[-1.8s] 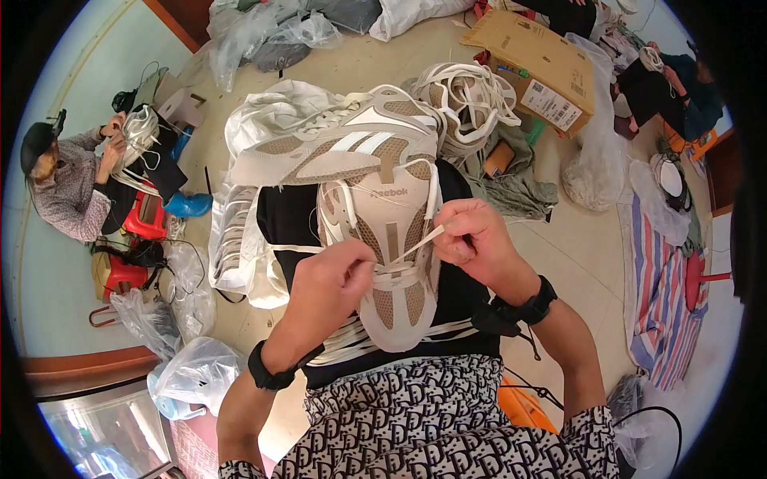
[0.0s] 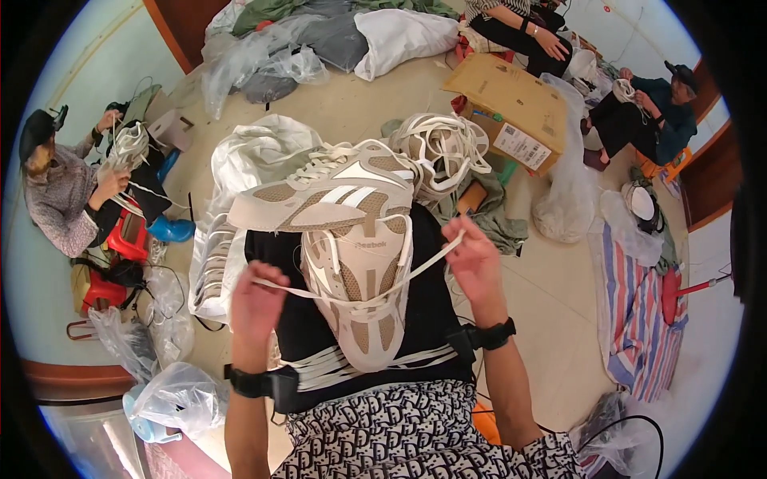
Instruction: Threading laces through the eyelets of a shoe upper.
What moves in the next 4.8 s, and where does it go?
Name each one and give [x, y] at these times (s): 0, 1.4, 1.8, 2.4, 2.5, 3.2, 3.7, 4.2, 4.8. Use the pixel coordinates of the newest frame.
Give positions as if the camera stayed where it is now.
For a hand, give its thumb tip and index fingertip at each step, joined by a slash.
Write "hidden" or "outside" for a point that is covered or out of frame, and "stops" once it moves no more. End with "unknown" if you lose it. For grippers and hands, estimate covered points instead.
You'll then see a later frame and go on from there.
beige Reebok shoe upper: [366, 285] [366, 285] [366, 285] [371, 275] [372, 275] [376, 276] [374, 278] [362, 286] [345, 285]
cream flat shoelace: [363, 304] [354, 305] [381, 347] [344, 302] [346, 302] [348, 311] [353, 313] [361, 311] [342, 315]
right hand: [470, 235]/[462, 219] [721, 265]/[718, 266] [729, 249]/[725, 244] [369, 302]/[358, 292] [361, 308]/[356, 302] [363, 313]/[356, 308] [357, 308]/[350, 307] [392, 309]/[385, 304] [360, 315]/[362, 308]

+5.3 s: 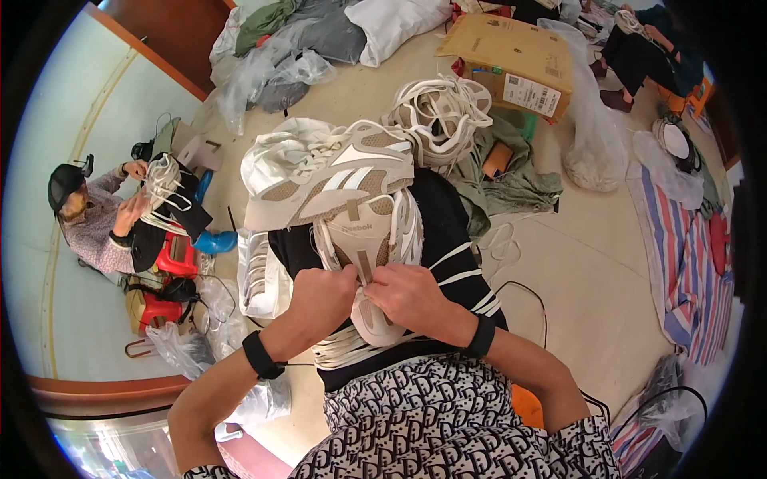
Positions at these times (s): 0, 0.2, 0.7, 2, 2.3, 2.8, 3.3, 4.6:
beige Reebok shoe upper: [369, 257] [372, 258] [377, 260] [366, 257] [371, 260] [372, 256] [380, 245] [374, 258]
cream flat shoelace: [363, 283] [363, 281] [368, 291] [392, 242] [387, 292] [394, 292] [415, 287] [393, 281]
left hand: [353, 285]/[344, 285] [358, 260]/[353, 265] [339, 295]/[340, 288] [363, 273]/[352, 277] [373, 280]/[369, 276] [385, 276]/[380, 272] [409, 242]/[404, 245] [367, 264]/[365, 263]
right hand: [378, 298]/[383, 298] [376, 298]/[381, 295] [380, 298]/[380, 290] [371, 304]/[368, 300] [409, 296]/[405, 290] [400, 281]/[406, 282] [418, 263]/[423, 260] [413, 268]/[411, 252]

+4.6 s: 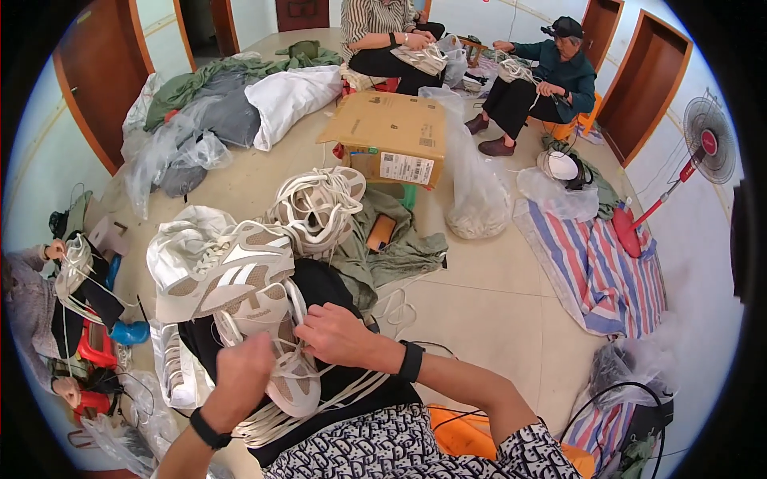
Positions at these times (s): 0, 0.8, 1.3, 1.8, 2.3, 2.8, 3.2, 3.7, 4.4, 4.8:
beige Reebok shoe upper: [276, 342] [292, 343] [292, 343] [289, 344] [293, 341] [298, 339] [285, 340] [280, 340] [273, 342] [257, 343]
cream flat shoelace: [291, 362] [263, 348] [263, 351] [274, 353] [280, 349] [287, 345] [282, 349] [282, 350] [274, 352] [254, 349]
left hand: [266, 350]/[264, 349] [98, 360]/[101, 359] [102, 341]/[96, 326] [262, 374]/[262, 357] [267, 371]/[265, 354] [267, 365]/[258, 352] [251, 360]/[248, 354] [261, 363]/[253, 349] [239, 363]/[234, 355] [135, 363]/[132, 356]
right hand: [308, 348]/[302, 335] [463, 162]/[460, 168] [428, 212]/[422, 197] [291, 347]/[285, 341] [300, 330]/[297, 325] [330, 298]/[318, 299] [318, 371]/[318, 363] [316, 336]/[312, 334] [318, 360]/[321, 353] [294, 359]/[296, 353]

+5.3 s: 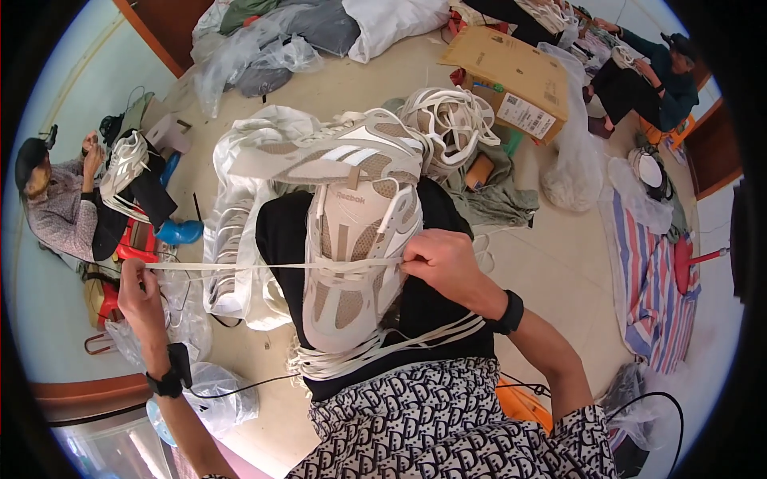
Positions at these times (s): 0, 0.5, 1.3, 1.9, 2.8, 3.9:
cream flat shoelace: [345, 267] [352, 269] [373, 270] [353, 276] stops
left hand: [143, 270]/[141, 262] [169, 245]/[167, 231] [155, 246]/[158, 238] [67, 307]/[68, 299] [57, 337]/[59, 328] [334, 265]/[338, 254]
right hand: [409, 265]/[414, 259] [438, 255]/[431, 249] [591, 185]/[586, 193] [683, 203]/[679, 198] [661, 216]/[662, 212] [366, 283]/[351, 252]

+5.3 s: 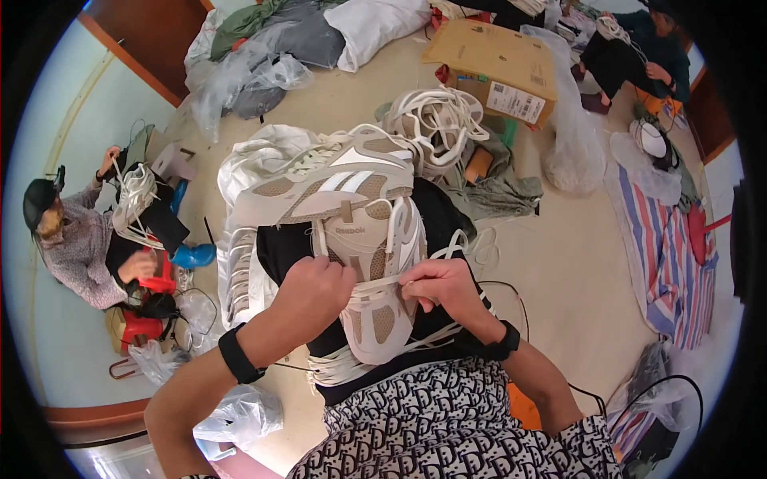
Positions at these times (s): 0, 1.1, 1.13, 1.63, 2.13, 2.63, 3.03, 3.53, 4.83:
cream flat shoelace: [375, 287] [388, 282] [389, 282] [398, 279] [390, 277] [371, 287] [367, 267] [371, 273] [391, 274]
left hand: [339, 285]/[335, 282] [384, 272]/[380, 269] [384, 272]/[380, 269] [390, 276]/[387, 273] [378, 280]/[374, 274] [333, 314]/[339, 310] [135, 285]/[136, 272] [222, 276]/[220, 265] [341, 282]/[343, 273]
right hand: [407, 287]/[402, 284] [404, 280]/[415, 282] [403, 281]/[415, 282] [407, 281]/[413, 273] [404, 272]/[405, 257] [350, 315]/[348, 301] [621, 158]/[617, 159] [568, 170]/[568, 164] [450, 254]/[437, 241]

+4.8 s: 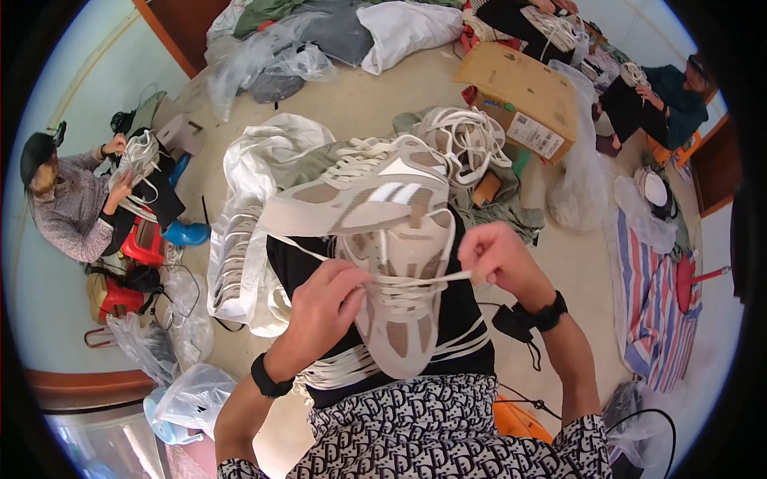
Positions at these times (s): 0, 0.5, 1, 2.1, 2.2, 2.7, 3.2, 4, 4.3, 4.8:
beige Reebok shoe upper: [399, 287] [395, 287] [385, 286] [368, 279] [367, 280] [371, 282] [374, 282] [381, 281] stops
cream flat shoelace: [403, 286] [384, 286] [380, 281] [360, 274] [359, 276] [380, 280] [367, 284] [378, 273] [383, 269] [383, 268]
left hand: [355, 289]/[360, 280] [335, 273]/[336, 263] [307, 265]/[308, 261] [277, 233]/[281, 220] [281, 238]/[283, 220] [357, 285]/[368, 269] [354, 249]/[357, 245] [371, 279]/[375, 269] [372, 271]/[370, 263] [380, 286]/[379, 284]
right hand: [466, 276]/[456, 261] [431, 296]/[430, 288] [423, 295]/[420, 285] [395, 284]/[402, 281] [392, 281]/[401, 278] [401, 288]/[405, 286] [398, 294]/[403, 290] [403, 281]/[393, 265] [412, 244]/[401, 237] [406, 284]/[406, 278]

